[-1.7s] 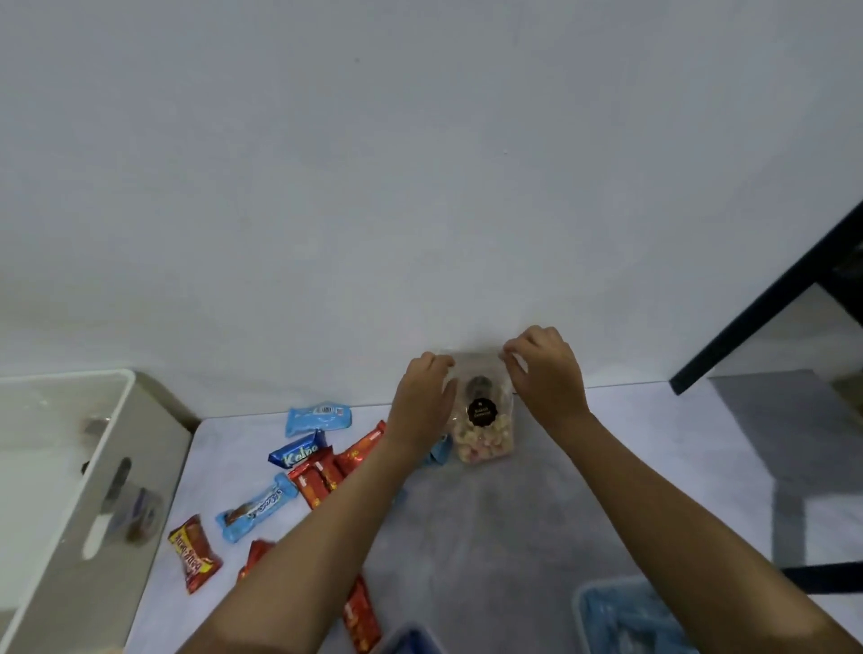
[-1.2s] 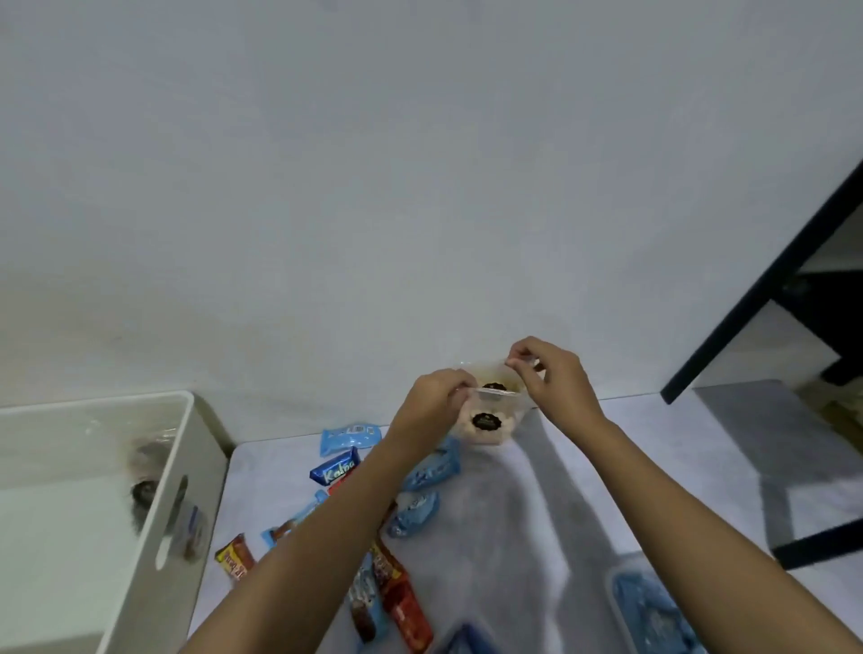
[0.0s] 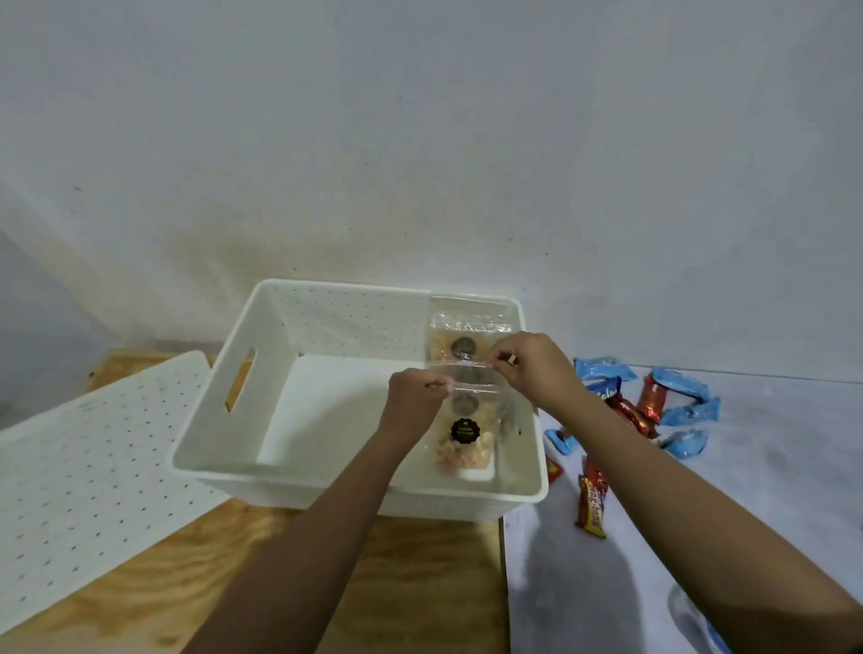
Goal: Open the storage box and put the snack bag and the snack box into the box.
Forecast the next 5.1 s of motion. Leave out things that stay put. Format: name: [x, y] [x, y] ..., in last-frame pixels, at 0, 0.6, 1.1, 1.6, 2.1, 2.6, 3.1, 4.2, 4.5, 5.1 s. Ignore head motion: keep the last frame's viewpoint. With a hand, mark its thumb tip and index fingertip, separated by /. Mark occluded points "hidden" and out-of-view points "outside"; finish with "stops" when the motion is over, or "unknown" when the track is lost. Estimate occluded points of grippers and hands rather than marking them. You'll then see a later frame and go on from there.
clear tub of dark blue snacks: [701, 623] [701, 623] [695, 593] [699, 597] [718, 547] [724, 593] [746, 575] [370, 412] [370, 427] [319, 420]
clear tub of light blue snacks: outside outside outside outside [837, 554] [800, 571] [795, 545] [363, 370] [367, 381] [316, 376]
left hand: [448, 387]/[452, 385] [645, 410]/[638, 396] outside/[763, 562] outside/[762, 588] outside/[843, 590] outside/[779, 582] [852, 595]/[778, 506] [323, 379]/[309, 325] [331, 380]/[318, 329] [246, 343]/[235, 304]
right hand: [493, 363]/[487, 365] [766, 397]/[761, 399] outside outside outside outside outside [367, 383]/[388, 339] [361, 379]/[387, 343] [298, 365]/[333, 335]

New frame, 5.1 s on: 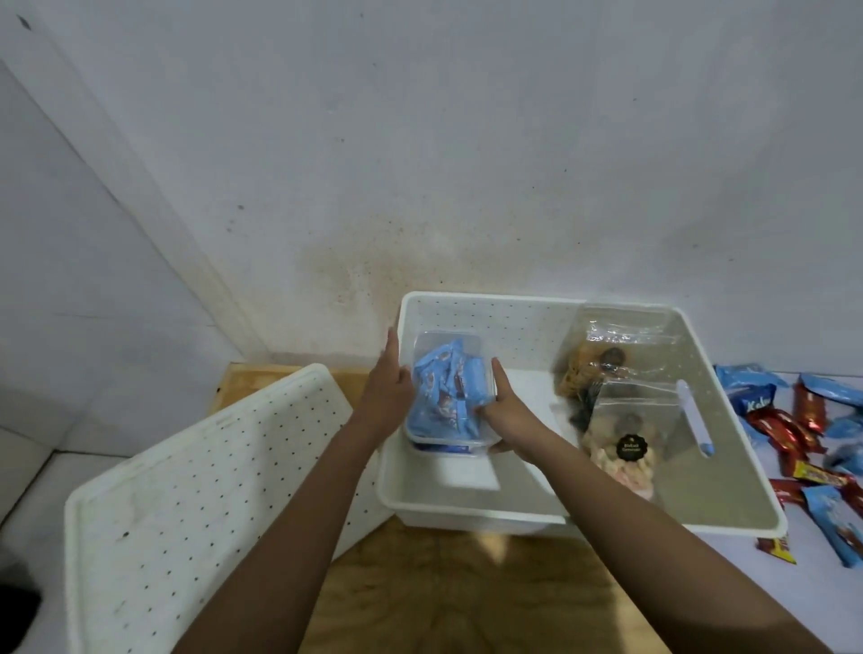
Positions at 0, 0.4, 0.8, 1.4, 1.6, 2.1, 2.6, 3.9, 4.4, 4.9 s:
clear tub of dark blue snacks: [449, 434] [436, 413] stops
clear tub of light blue snacks: [449, 390] [428, 386] stops
handful of red and blue snack bars: [766, 415] [766, 415] [766, 415] [745, 421] [726, 401] [727, 402] [738, 408] [740, 396] [747, 398] [824, 379]
handful of light blue snack bars: [841, 421] [841, 421] [841, 421] [846, 425] [839, 402] [825, 400] [835, 404] [814, 409] [834, 431] outside
handful of red and yellow snack bars: [806, 475] [806, 475] [806, 475] [796, 438] [782, 414] [789, 407] [807, 403] [833, 402] stops
left hand: [410, 363]/[392, 321] [437, 342]/[412, 305] [802, 403]/[784, 352] [810, 472]/[749, 407] [785, 430]/[737, 381] [795, 430]/[740, 384] [802, 430]/[753, 377] [804, 411]/[774, 370] [798, 415]/[782, 366] outside
right hand: [466, 384]/[488, 351] [537, 380]/[551, 337] outside [805, 454]/[849, 405] [807, 417]/[819, 375] [803, 414]/[798, 385] [815, 414]/[826, 389] [831, 409]/[819, 383] outside outside

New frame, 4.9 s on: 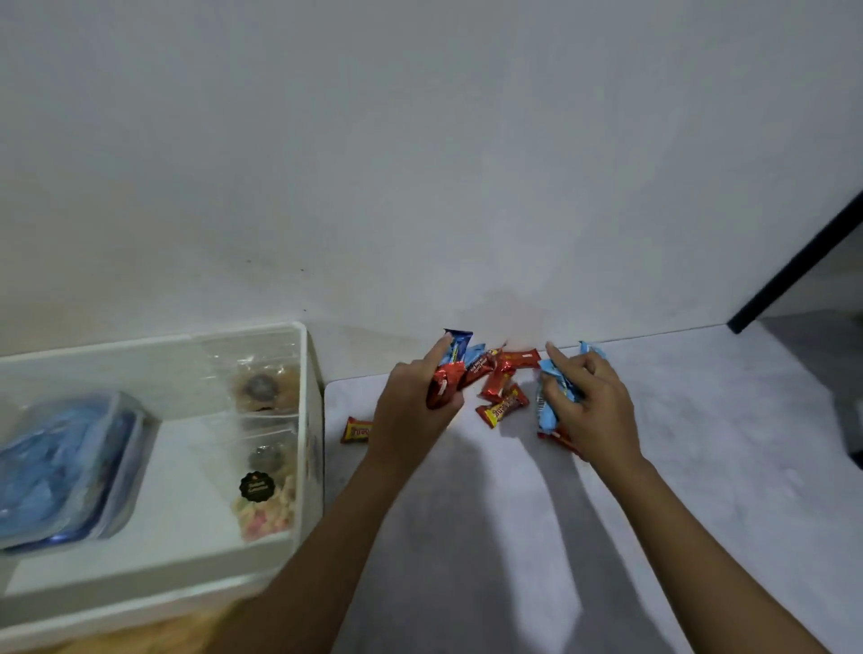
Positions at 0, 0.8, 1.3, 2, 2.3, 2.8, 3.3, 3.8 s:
handful of red and blue snack bars: [454, 368] [60, 468] [148, 540] stops
handful of light blue snack bars: [560, 387] [193, 464] [187, 486] stops
handful of red and yellow snack bars: [504, 383] [504, 383] [504, 383] [504, 383] [496, 392] [489, 396] [475, 389] [468, 379]
red wrapped snack bar: [560, 440] [527, 461] [527, 461] [555, 426] [537, 397] [523, 386] [527, 390] [533, 385]
left hand: [453, 389]/[441, 330] outside [178, 431]/[171, 382] [449, 435]/[386, 409] [510, 421]/[446, 379] [506, 402]/[483, 378] [486, 393]/[471, 370] [480, 381]/[458, 354]
right hand: [545, 380]/[545, 343] [27, 516]/[26, 459] [284, 447]/[266, 412] [537, 425]/[540, 382] [522, 390]/[522, 360] [519, 378]/[509, 362] [522, 379]/[516, 372] [525, 378]/[520, 362]

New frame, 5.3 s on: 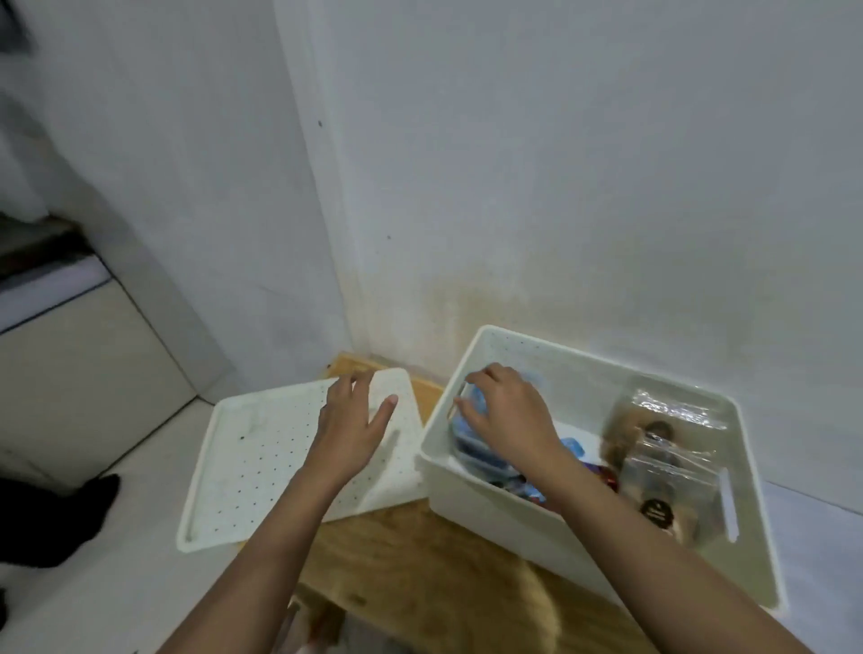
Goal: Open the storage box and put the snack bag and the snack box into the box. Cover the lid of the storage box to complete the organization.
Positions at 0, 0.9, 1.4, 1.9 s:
white perforated lid: [299, 456] [335, 469] [284, 368] [546, 401]
left hand: [398, 391]/[381, 366] [227, 501]/[203, 459] [147, 413]/[128, 356] [417, 436]/[399, 347]
right hand: [463, 393]/[470, 373] [343, 465]/[417, 430] [294, 374]/[380, 336] [608, 468]/[744, 452]

